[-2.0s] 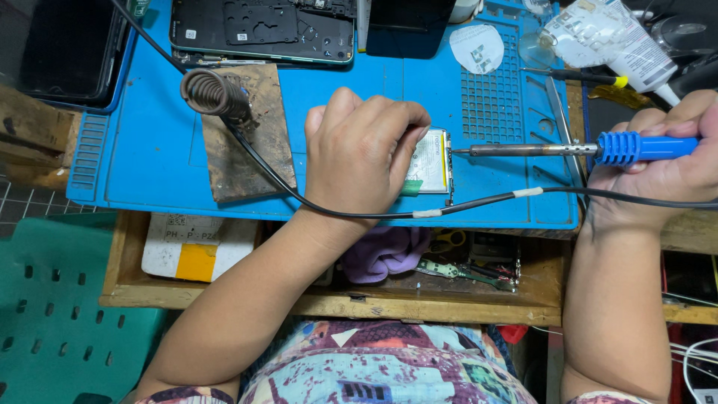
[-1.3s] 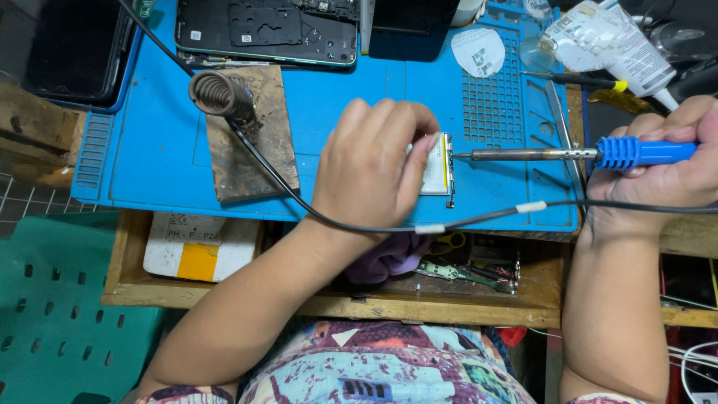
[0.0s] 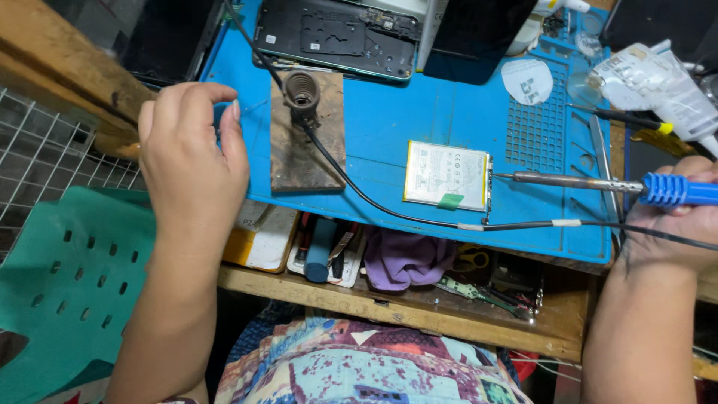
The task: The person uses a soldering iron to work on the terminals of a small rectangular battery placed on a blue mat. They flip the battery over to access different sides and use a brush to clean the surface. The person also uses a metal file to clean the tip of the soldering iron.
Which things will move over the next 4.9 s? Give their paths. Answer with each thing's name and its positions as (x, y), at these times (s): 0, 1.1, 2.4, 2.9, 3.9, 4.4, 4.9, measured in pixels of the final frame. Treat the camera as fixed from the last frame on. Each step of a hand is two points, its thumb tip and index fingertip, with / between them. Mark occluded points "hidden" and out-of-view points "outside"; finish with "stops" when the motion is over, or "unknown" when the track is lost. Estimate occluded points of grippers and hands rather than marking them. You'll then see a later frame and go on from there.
blue-handled soldering iron: (651, 189) (665, 211) (646, 217) (653, 226) (661, 235) stops
rectangular silver phone battery: (447, 176) (447, 176) (447, 176) (450, 179) (460, 164) stops
small coil of solder wire: (241, 111) (225, 142) stops
left hand: (230, 112)/(223, 103) (446, 219)/(445, 122) (463, 233)/(483, 129) (448, 223)/(454, 131) (445, 193)/(467, 126) stops
right hand: outside/(698, 198) outside/(711, 213) outside outside outside/(698, 248) outside/(698, 249) outside/(686, 259)

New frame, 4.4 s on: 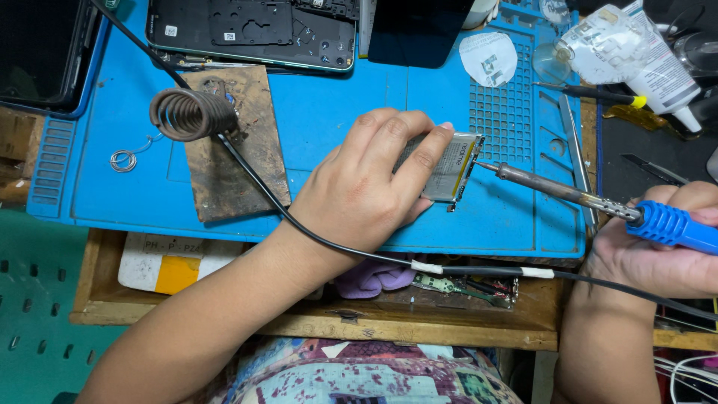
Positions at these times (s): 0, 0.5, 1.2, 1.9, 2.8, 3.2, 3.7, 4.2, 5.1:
blue-handled soldering iron: (644, 219) (643, 220) (650, 220) (654, 223) (685, 214) (670, 225) (661, 223) stops
left hand: (420, 200)/(443, 127) (419, 202)/(441, 127) (420, 203)/(443, 128) (420, 207)/(441, 127) (421, 215)/(435, 126) stops
right hand: outside/(680, 231) outside/(667, 241) outside/(679, 240) outside/(683, 241) outside/(690, 250) outside/(714, 252) outside/(709, 250) stops

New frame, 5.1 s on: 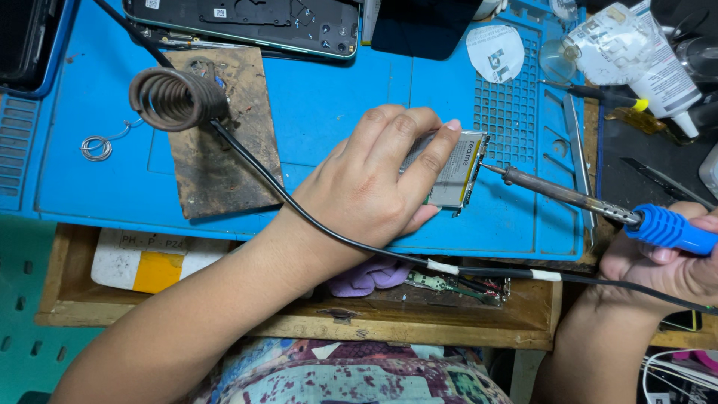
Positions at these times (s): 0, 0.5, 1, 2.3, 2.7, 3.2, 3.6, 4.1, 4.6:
right hand: outside/(686, 244) outside/(684, 246) outside/(684, 246) outside/(685, 253) outside/(686, 255) outside/(681, 261) stops

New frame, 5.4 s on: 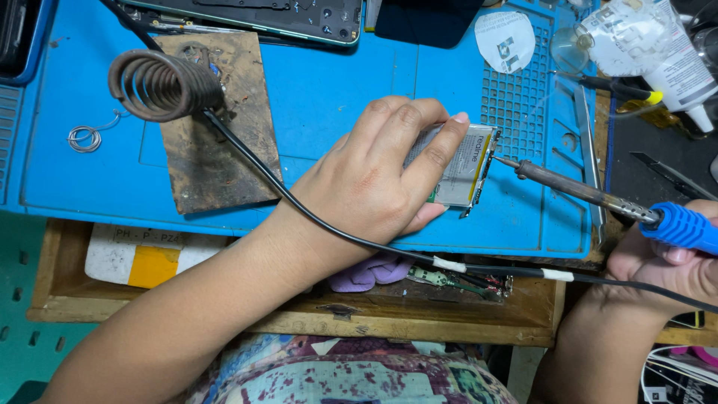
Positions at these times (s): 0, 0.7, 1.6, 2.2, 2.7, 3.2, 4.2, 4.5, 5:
right hand: outside/(680, 257) outside/(680, 256) outside/(697, 247) outside/(696, 250) outside/(695, 253) outside/(687, 251) outside/(684, 262) outside/(684, 264) outside/(693, 258)

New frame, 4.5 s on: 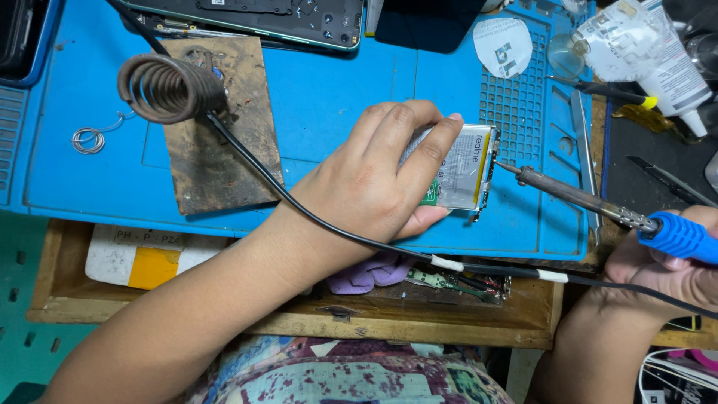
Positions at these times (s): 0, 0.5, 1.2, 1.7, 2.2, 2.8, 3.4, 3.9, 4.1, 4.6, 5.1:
blue-handled soldering iron: (656, 229) (656, 227) (655, 225) (666, 227) (680, 235) outside hidden hidden hidden hidden hidden
rectangular silver phone battery: (451, 166) (452, 167) (450, 166) (444, 166) (436, 176) (451, 171) stops
left hand: (433, 217)/(449, 122) (427, 213)/(454, 120) (427, 210)/(458, 121) (426, 214)/(448, 123) (436, 224)/(443, 133) (460, 220)/(453, 141) (445, 246)/(456, 175) (153, 234)/(84, 175) (94, 200)/(12, 122) (312, 221)/(141, 182) (285, 229)/(150, 149)
right hand: outside/(680, 268) outside/(689, 262) outside/(690, 257) outside/(686, 260) outside/(708, 270) outside unknown

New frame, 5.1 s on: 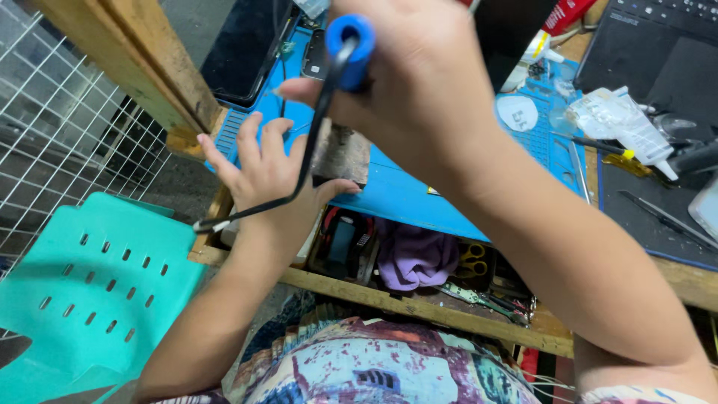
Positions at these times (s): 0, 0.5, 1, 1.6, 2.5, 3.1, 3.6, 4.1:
blue-handled soldering iron: (342, 73) (358, 89) (358, 89) (358, 89) (667, 128) (565, 292) (529, 283) (520, 288)
thin dark metal file: (671, 220) (671, 220) (671, 220) (671, 220) (671, 220) (671, 220) (628, 215) (660, 229)
left hand: (356, 190)/(306, 135) (350, 204)/(325, 161) (435, 211)/(446, 169) (354, 181)/(347, 168) (425, 259)/(423, 245) (554, 311)/(537, 317) (519, 297)/(508, 300) (510, 298)/(495, 303)
right hand: (309, 91)/(353, 43) (512, 145)/(546, 106) (681, 195)/(688, 191) (453, 145)/(480, 89) (603, 221)/(624, 197) (514, 335)/(520, 322) (645, 232)/(657, 217) (666, 237)/(669, 221)

